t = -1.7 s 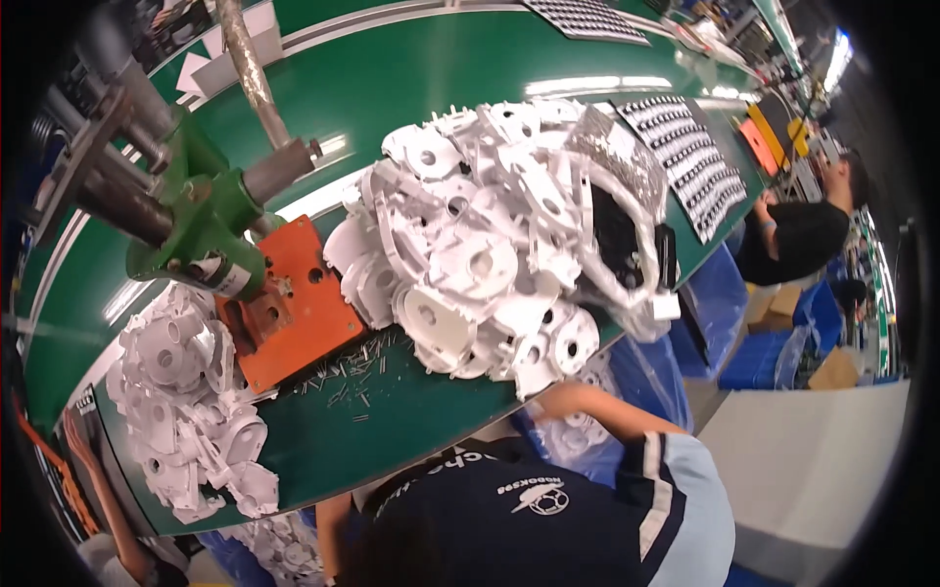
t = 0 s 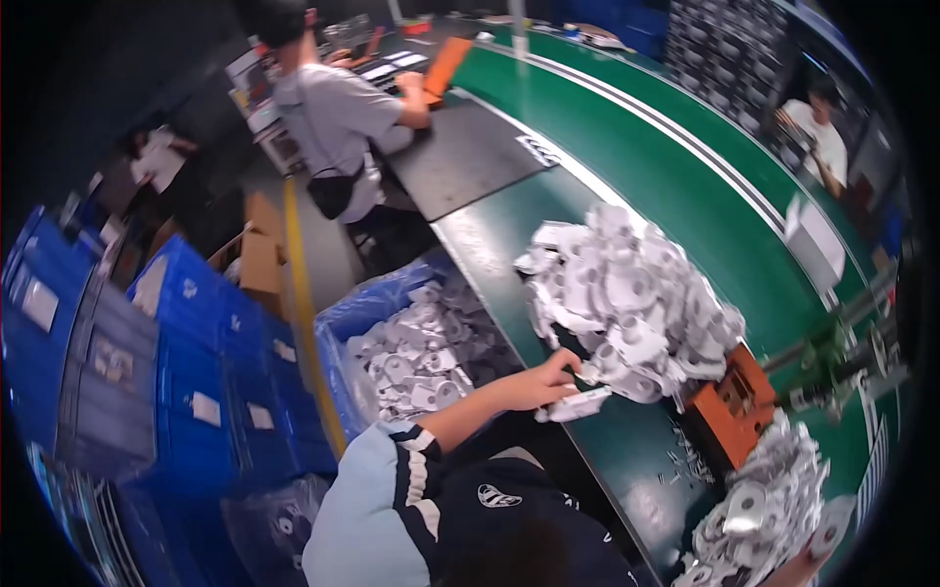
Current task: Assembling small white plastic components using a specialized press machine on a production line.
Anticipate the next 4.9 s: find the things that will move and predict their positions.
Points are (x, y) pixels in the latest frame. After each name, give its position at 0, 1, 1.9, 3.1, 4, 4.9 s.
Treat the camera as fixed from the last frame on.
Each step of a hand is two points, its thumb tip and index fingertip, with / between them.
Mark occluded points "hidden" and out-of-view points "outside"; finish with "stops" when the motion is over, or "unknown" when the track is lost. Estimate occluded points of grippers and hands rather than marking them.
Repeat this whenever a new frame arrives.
white plastic housing half: (576, 405) (673, 480) (665, 474) (670, 485) (732, 407) (743, 399)
white plastic housing half: (830, 528) (668, 501) (664, 486) (672, 489) (735, 408) (746, 397)
left hand: (569, 390)/(574, 370) (679, 489)/(677, 482) (676, 471)/(679, 461) (689, 477)/(685, 478) (704, 413)/(719, 400) (725, 393)/(726, 388)

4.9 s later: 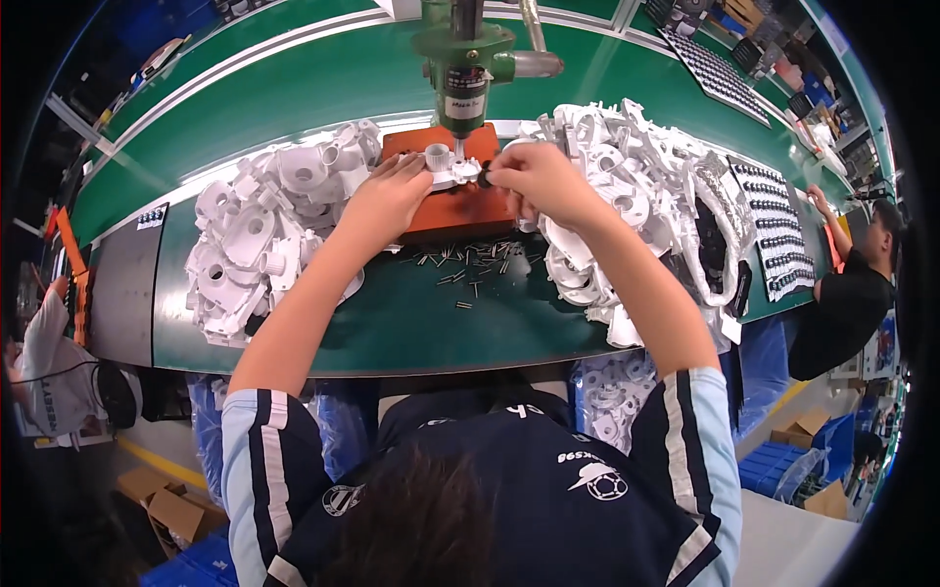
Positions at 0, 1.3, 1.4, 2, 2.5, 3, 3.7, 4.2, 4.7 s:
white plastic housing half: (445, 167) (431, 167) (440, 163) (434, 166) (426, 169) (427, 167) (430, 166) (423, 168) (449, 166)
metal press lever with red knob: (532, 25) (532, 25) (532, 25) (532, 25) (532, 25) (532, 25) (532, 25) (532, 25) (588, 1)
small black plastic wheel: (485, 176) (453, 164) stops
small metal pin: hidden hidden hidden (470, 221) (462, 156) (465, 155) (464, 157) hidden hidden
left hand: (420, 187)/(415, 182) (459, 227)/(451, 160) (462, 225)/(455, 160) (460, 234)/(447, 168) (464, 234)/(447, 171) (465, 233)/(446, 168) (465, 231)/(447, 160) (460, 233)/(437, 167) (452, 235)/(417, 177)
right hand: (494, 177)/(495, 179) (477, 265)/(481, 255) (472, 284)/(474, 274) (484, 227)/(480, 215) (466, 159)/(463, 139) (467, 159)/(465, 142) (464, 163)/(469, 133) (601, 19)/(591, 16) outside

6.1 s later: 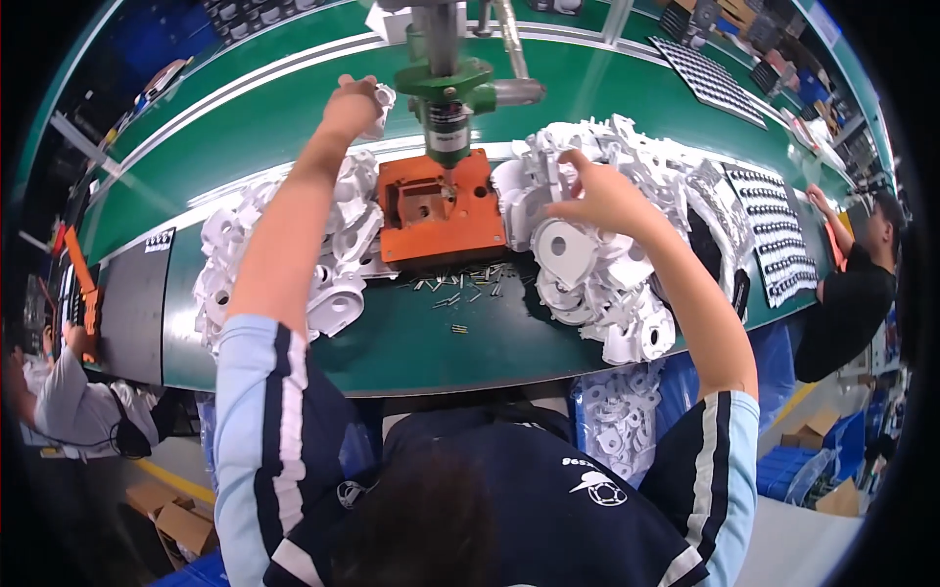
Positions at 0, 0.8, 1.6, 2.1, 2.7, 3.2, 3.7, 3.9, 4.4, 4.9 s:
white plastic housing half: (382, 106) (541, 86) stops
white plastic housing half: (383, 103) (381, 81) hidden hidden hidden hidden hidden hidden hidden hidden
white plastic housing half: hidden (352, 172) (467, 255) (478, 266) (515, 265) (449, 190) (439, 199) (442, 194) (431, 191) (440, 197)
white plastic housing half: (555, 176) (563, 188) (487, 261) (495, 270) (517, 269) (449, 186) (439, 194) stops
small black plastic wheel: hidden hidden hidden hidden hidden hidden (592, 220) (467, 197) (462, 195) (457, 192)
left hand: (384, 111)/(376, 86) (335, 181)/(331, 164) (459, 245)/(485, 231) (464, 256)/(479, 246) (471, 278)/(477, 262) (422, 217)/(425, 205) (433, 229)/(421, 206) (454, 248)/(429, 206) stops
right hand: (554, 213)/(568, 168) (563, 198)/(577, 174) (488, 316)/(488, 251) (491, 324)/(494, 262) (558, 282)/(587, 215) (699, 251)/(701, 248) (596, 231)/(599, 199) (469, 213)/(467, 201) (457, 200)/(459, 193) (461, 276)/(459, 262)

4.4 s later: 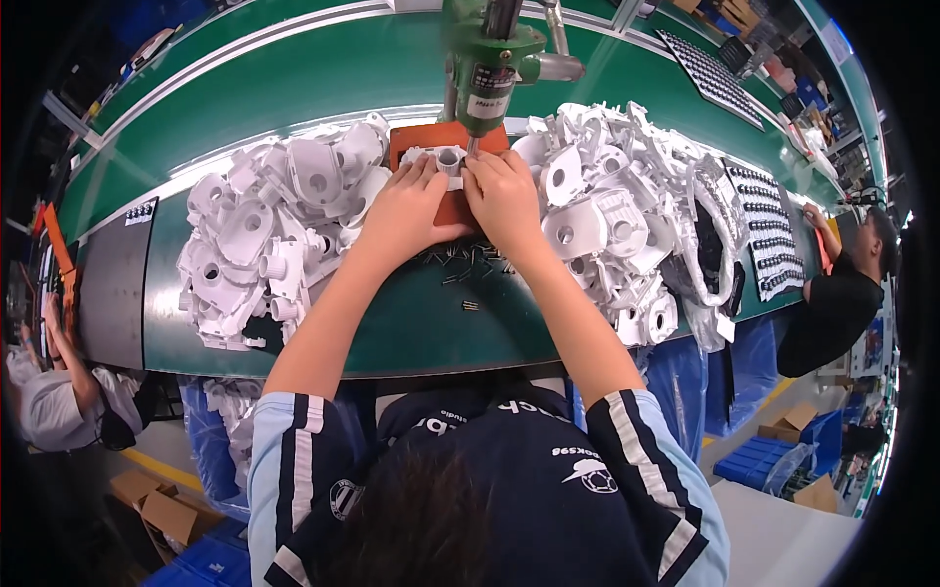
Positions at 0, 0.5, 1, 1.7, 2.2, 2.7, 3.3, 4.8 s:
small metal pin: hidden hidden (476, 255) (475, 153) (475, 153) hidden hidden hidden
right hand: (468, 173)/(470, 165) (471, 252)/(471, 237) (478, 291)/(482, 277) (474, 154)/(483, 145) (475, 155)/(485, 150) (470, 188)/(472, 157) (473, 203)/(479, 167) outside

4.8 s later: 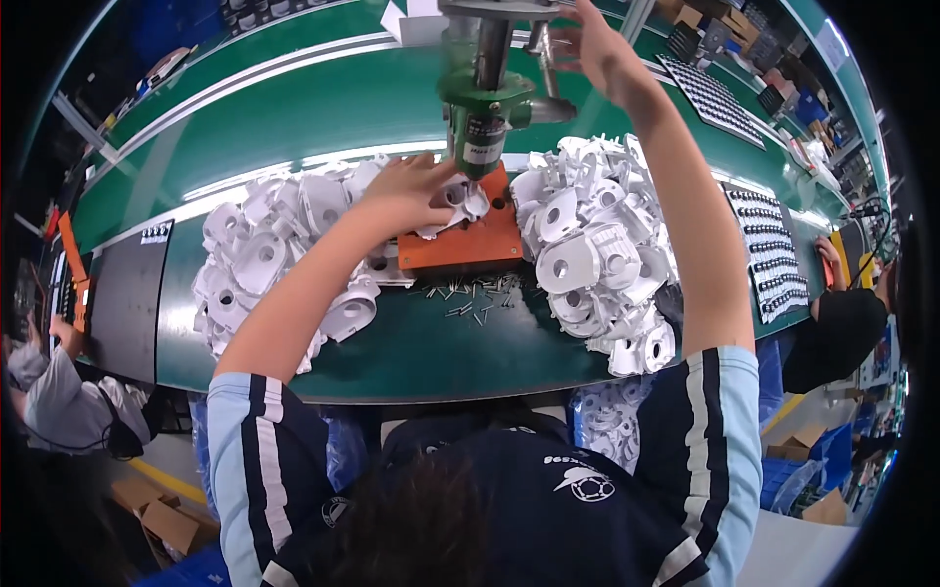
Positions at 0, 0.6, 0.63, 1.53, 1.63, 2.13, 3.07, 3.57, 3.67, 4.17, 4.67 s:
white plastic housing half: (458, 203) (405, 97) (610, 118) stops
white plastic housing half: (458, 198) (405, 97) (411, 92) hidden hidden hidden hidden hidden hidden hidden hidden
white plastic housing: hidden hidden hidden (493, 275) (494, 280) (499, 311) (439, 204) (475, 205) (472, 202) (481, 202) (450, 207)
left hand: (449, 210)/(453, 173) (383, 127)/(380, 106) (391, 146)/(383, 128) (467, 316)/(451, 258) (466, 325)/(453, 258) (469, 311)/(486, 287) (430, 226)/(432, 212) (470, 233)/(466, 225) (474, 230)/(471, 217) (511, 263)/(492, 219) (483, 266)/(456, 225)
right hand: outside/(546, 17) (565, 168)/(569, 154) (575, 164)/(579, 148) (518, 230)/(499, 220) (514, 238)/(495, 232) (506, 274)/(487, 254) (688, 268)/(689, 268) (712, 277)/(714, 267) (704, 264)/(708, 259) (727, 246)/(729, 236) (476, 199)/(483, 199)

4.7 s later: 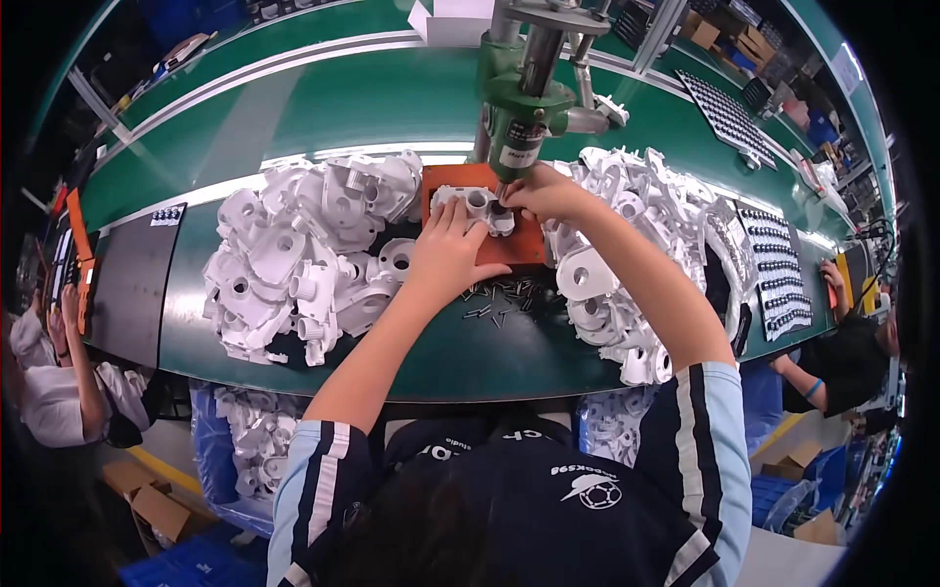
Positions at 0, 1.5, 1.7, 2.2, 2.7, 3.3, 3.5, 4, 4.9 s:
metal press lever with red knob: (583, 76) (583, 76) (583, 76) (583, 76) (583, 76) (583, 76) (583, 76) (583, 76) (600, 96)
small metal pin: hidden hidden (526, 235) (501, 197) (503, 196) (503, 195) (501, 196) (500, 195) hidden
left hand: (502, 267)/(477, 225) (504, 264)/(478, 219) (500, 265)/(474, 220) (502, 265)/(475, 222) (504, 264)/(476, 224) (504, 264)/(476, 224) (505, 265)/(476, 224) (504, 264)/(476, 223) (484, 270)/(455, 225)
right hand: (498, 201)/(504, 201) (511, 307)/(509, 294) (530, 247)/(533, 248) (499, 195)/(504, 198) (505, 197)/(510, 202) (501, 190)/(506, 192) (498, 195)/(508, 188) (501, 201)/(505, 194) (554, 236)/(548, 223)

